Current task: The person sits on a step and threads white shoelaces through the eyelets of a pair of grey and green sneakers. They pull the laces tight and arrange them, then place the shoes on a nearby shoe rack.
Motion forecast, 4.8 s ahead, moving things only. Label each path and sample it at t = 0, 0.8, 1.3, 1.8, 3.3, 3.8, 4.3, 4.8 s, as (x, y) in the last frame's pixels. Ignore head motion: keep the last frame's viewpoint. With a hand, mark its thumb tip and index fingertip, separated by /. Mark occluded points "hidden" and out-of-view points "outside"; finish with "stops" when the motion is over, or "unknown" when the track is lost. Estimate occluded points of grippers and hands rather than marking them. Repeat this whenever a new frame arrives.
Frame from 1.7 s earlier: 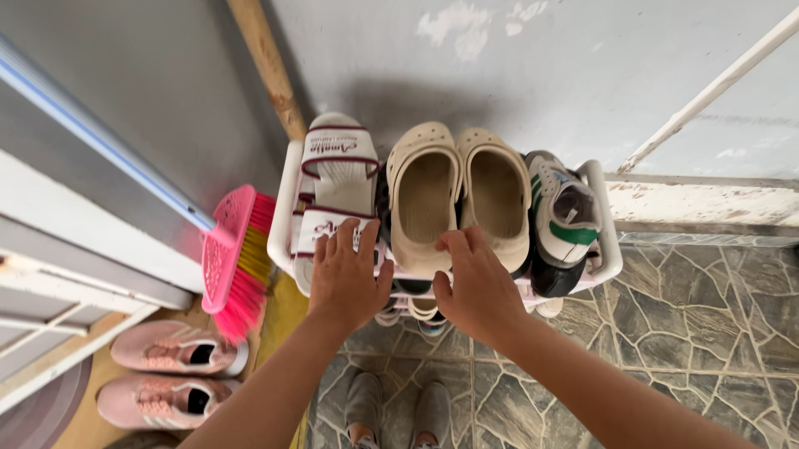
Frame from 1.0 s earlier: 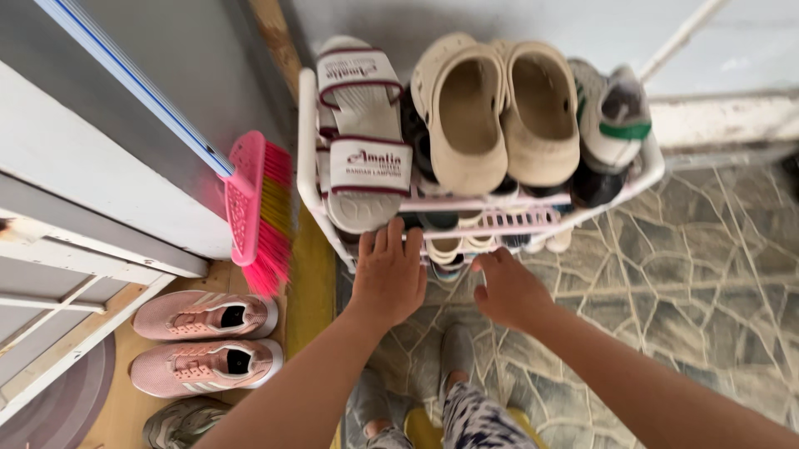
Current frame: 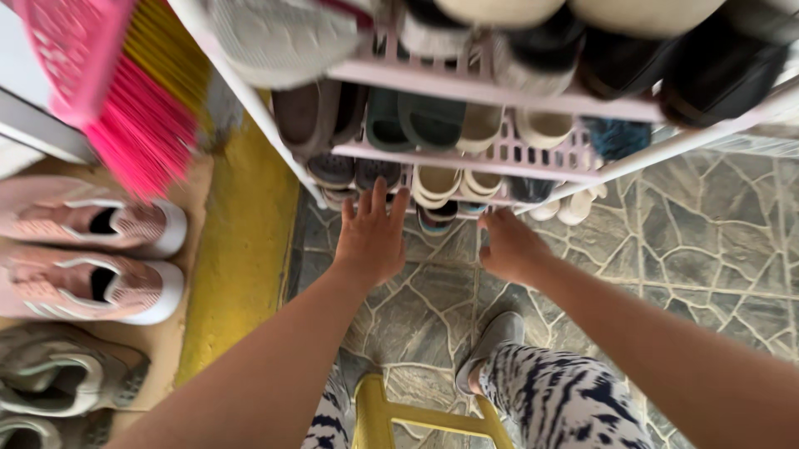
cream clog with charms: (436, 183) (443, 180) (438, 231) (453, 329) (432, 251) (407, 264) (398, 262) (388, 282)
cream clog: (482, 183) (482, 183) (482, 183) (482, 183) (482, 183) (476, 179) (452, 186) (472, 274)
left hand: (396, 241)/(400, 189) (402, 261)/(401, 222) (401, 257)/(379, 234) (435, 272)/(428, 314) (418, 282)/(399, 244) (397, 290)/(375, 259) (389, 290)/(368, 257) (373, 308)/(363, 274)
right hand: (485, 252)/(483, 225) (440, 222)/(441, 183) (442, 239)/(450, 224) (454, 341)/(463, 308) (500, 222)/(503, 183) (470, 202)/(485, 162) (469, 175)/(470, 165) (486, 255)/(484, 236)

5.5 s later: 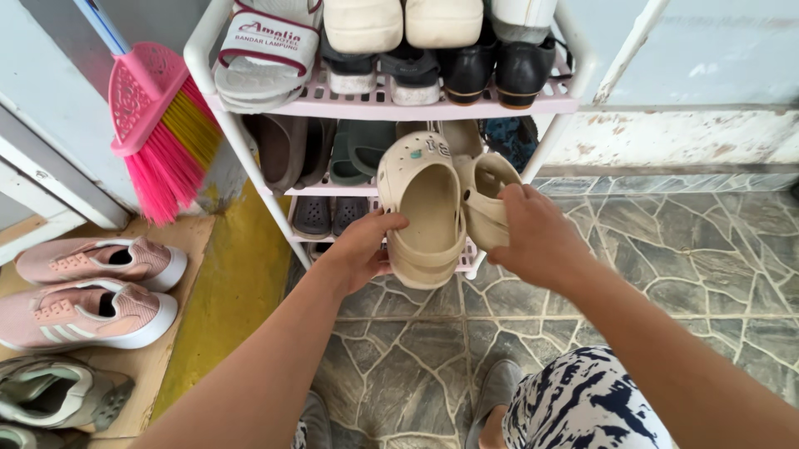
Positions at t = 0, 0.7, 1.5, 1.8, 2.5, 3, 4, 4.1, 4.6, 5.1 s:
cream clog with charms: (422, 208) (407, 172) (423, 156) (425, 151) (424, 137) (416, 133) (409, 119) stops
cream clog: (489, 200) (476, 150) (478, 132) (454, 135) stops
dark green slide sandal: (348, 155) (348, 155) (348, 155) (348, 155) (380, 172) (374, 173) (356, 177) stops
left hand: (404, 219)/(405, 211) (401, 195)/(407, 188) (419, 176)/(402, 158) (423, 163)/(413, 156) (380, 148)/(383, 126) unknown
right hand: (490, 259)/(508, 208) (478, 213)/(483, 184) (484, 170)/(484, 147) (476, 186)/(475, 154) (428, 219)/(449, 194) (430, 180)/(453, 152) (456, 234)/(452, 223) (459, 262)/(453, 250) (456, 294)/(450, 271) (448, 286)/(439, 266)

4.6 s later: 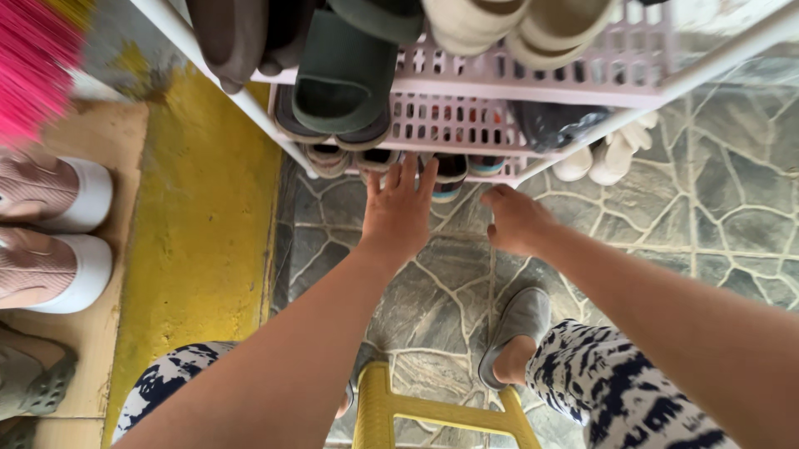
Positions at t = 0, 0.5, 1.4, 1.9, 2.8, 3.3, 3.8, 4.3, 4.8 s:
multicolored sneaker with teal heel: (448, 176) (448, 176) (440, 196) (444, 293) hidden hidden hidden hidden hidden
left hand: (416, 210)/(429, 158) (409, 215)/(422, 173) (397, 241)/(405, 198) (399, 340)/(433, 237) outside unknown
right hand: (493, 232)/(486, 198) (474, 206)/(465, 176) (452, 230)/(458, 205) (457, 313)/(461, 265) unknown

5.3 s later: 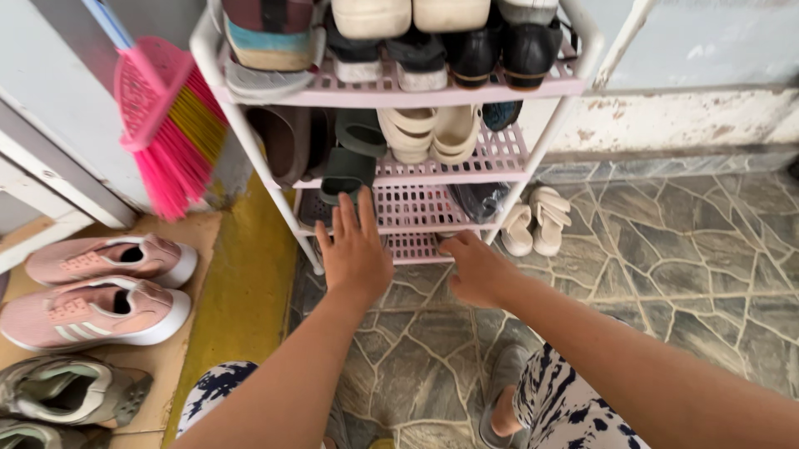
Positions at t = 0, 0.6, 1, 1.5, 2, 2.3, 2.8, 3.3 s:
multicolored sneaker with teal heel: (446, 239) (446, 239) (446, 239) (446, 239) (464, 249) (453, 262) (441, 325) (441, 330)
left hand: (383, 246)/(362, 186) (428, 276)/(433, 226) (418, 273)/(424, 229) (407, 281)/(417, 241) (407, 290)/(417, 253) (411, 291)/(416, 255) (419, 330)/(426, 288) (436, 360)/(428, 289)
right hand: (455, 279)/(444, 245) (487, 285)/(484, 259) (488, 280)/(484, 259) (483, 281)/(469, 252) (490, 277)/(484, 264) (475, 306)/(476, 305) (452, 337)/(451, 335) (446, 316)/(448, 279)

